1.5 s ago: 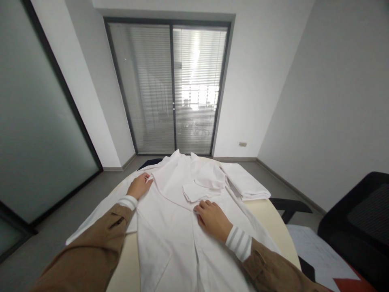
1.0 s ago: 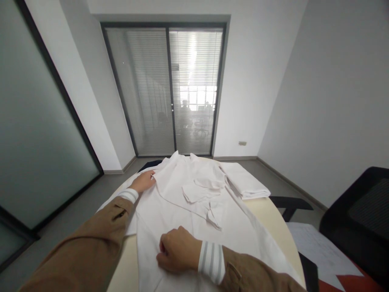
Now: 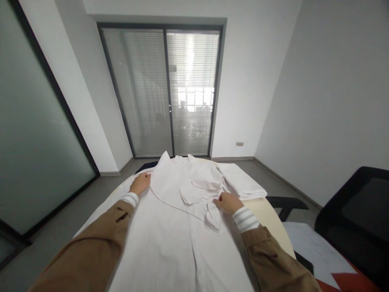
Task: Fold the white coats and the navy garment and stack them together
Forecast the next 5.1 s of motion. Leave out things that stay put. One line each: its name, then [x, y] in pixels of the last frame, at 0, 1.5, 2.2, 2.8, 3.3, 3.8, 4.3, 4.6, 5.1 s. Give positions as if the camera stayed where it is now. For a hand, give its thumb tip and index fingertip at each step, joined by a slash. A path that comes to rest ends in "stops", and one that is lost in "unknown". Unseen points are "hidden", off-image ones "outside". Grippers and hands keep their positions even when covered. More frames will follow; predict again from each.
left hand: [150, 174]/[150, 180] [147, 178]/[148, 181] [178, 189]/[178, 180] [165, 178]/[166, 178] [159, 199]/[152, 204] [151, 217]/[150, 211] [155, 181]/[156, 176] [147, 179]/[151, 176] [143, 183]/[144, 179]
right hand: [215, 199]/[221, 202] [230, 200]/[225, 200] [216, 187]/[215, 180] [214, 190]/[209, 182] [210, 198]/[205, 194] [210, 198]/[204, 195] [208, 197]/[204, 197] [207, 201]/[204, 188] [212, 200]/[209, 185]

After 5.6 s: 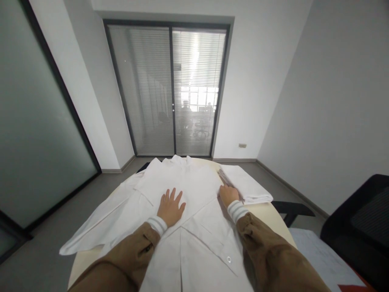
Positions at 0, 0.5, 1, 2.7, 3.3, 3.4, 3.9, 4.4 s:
white coat: [183, 222] [183, 221] [182, 222] [185, 222] [184, 224] [185, 225] [180, 218] [180, 212]
right hand: [221, 190]/[221, 190] [202, 197]/[205, 187] [201, 208]/[200, 196] [186, 203]/[186, 192] [171, 211]/[172, 195] [166, 211]/[168, 195] [164, 197]/[166, 182] [165, 182]/[164, 171]

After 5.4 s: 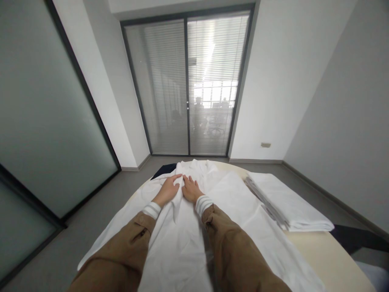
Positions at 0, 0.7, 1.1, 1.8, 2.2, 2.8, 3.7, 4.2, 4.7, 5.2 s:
white coat: [202, 228] [206, 236] [209, 245] [219, 260] [224, 264] [230, 276] [236, 281] [236, 281] [234, 276] [231, 273]
left hand: [178, 184]/[182, 174] [187, 214]/[181, 197] [194, 217]/[188, 210] [208, 230]/[203, 228] [207, 291]/outside outside outside outside outside outside
right hand: [183, 188]/[182, 176] [185, 176]/[187, 174] [181, 195]/[188, 182] [195, 208]/[203, 191] [202, 213]/[202, 196] outside outside outside [223, 240]/[226, 254] [219, 253]/[216, 252]

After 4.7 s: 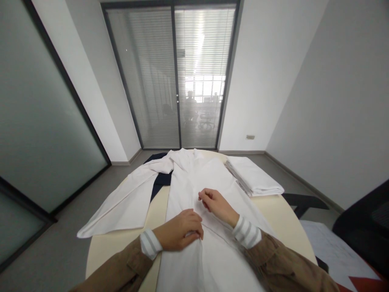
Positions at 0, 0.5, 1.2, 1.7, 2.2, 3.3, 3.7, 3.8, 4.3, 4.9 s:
white coat: [203, 216] [202, 216] [203, 217] [203, 215] [202, 212] [205, 203] [205, 202] stops
left hand: [197, 236]/[201, 240] [196, 273]/[199, 272] [211, 284]/[212, 291] [210, 287]/[220, 251] [212, 281]/[225, 258] [171, 158]/[172, 152] [175, 156]/[179, 152] [177, 153]/[178, 152] [175, 150]/[177, 151] [172, 149]/[176, 150]
right hand: [197, 196]/[199, 205] [196, 208]/[194, 208] [193, 205]/[195, 204] [192, 199]/[198, 206] [187, 183]/[192, 182] [190, 174]/[191, 178] [190, 173]/[191, 178] [189, 173]/[191, 178] stops

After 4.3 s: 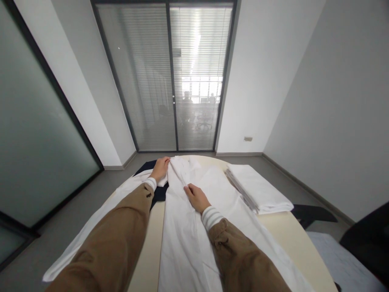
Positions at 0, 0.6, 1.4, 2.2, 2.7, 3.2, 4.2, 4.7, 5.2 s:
white coat: [204, 223] [204, 222] [204, 219] [204, 225] [203, 235] [203, 242] [194, 241] [191, 243] [187, 242]
left hand: [170, 160]/[172, 161] [167, 159]/[171, 159] [172, 161]/[171, 155] [186, 209]/[182, 195] [199, 241]/[194, 214] [203, 268]/[200, 226] [190, 267]/[189, 225] stops
right hand: [185, 187]/[189, 194] [184, 186]/[188, 195] [187, 190]/[186, 180] [187, 192]/[185, 187] [186, 199]/[182, 196] [223, 197]/[221, 187] [219, 201]/[216, 186] [205, 194]/[207, 186] [188, 208]/[187, 197]

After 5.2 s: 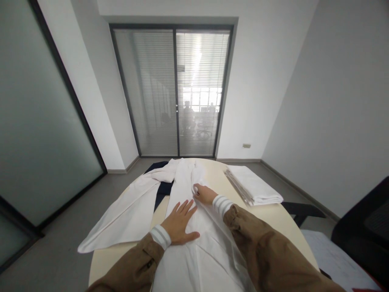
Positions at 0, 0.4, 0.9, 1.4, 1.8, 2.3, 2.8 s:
white coat: [196, 221] [198, 223] [201, 224] [203, 228] stops
left hand: [201, 237]/[197, 208] [201, 235]/[199, 204] [206, 223]/[202, 202] [204, 222]/[204, 202] [203, 222]/[206, 205] [204, 222]/[210, 216] [201, 214]/[207, 209]
right hand: [195, 196]/[194, 189] [205, 214]/[205, 205] [217, 219]/[221, 211] [231, 253]/[226, 232] [220, 250]/[203, 233] [239, 287]/[203, 269] [219, 205]/[215, 203]

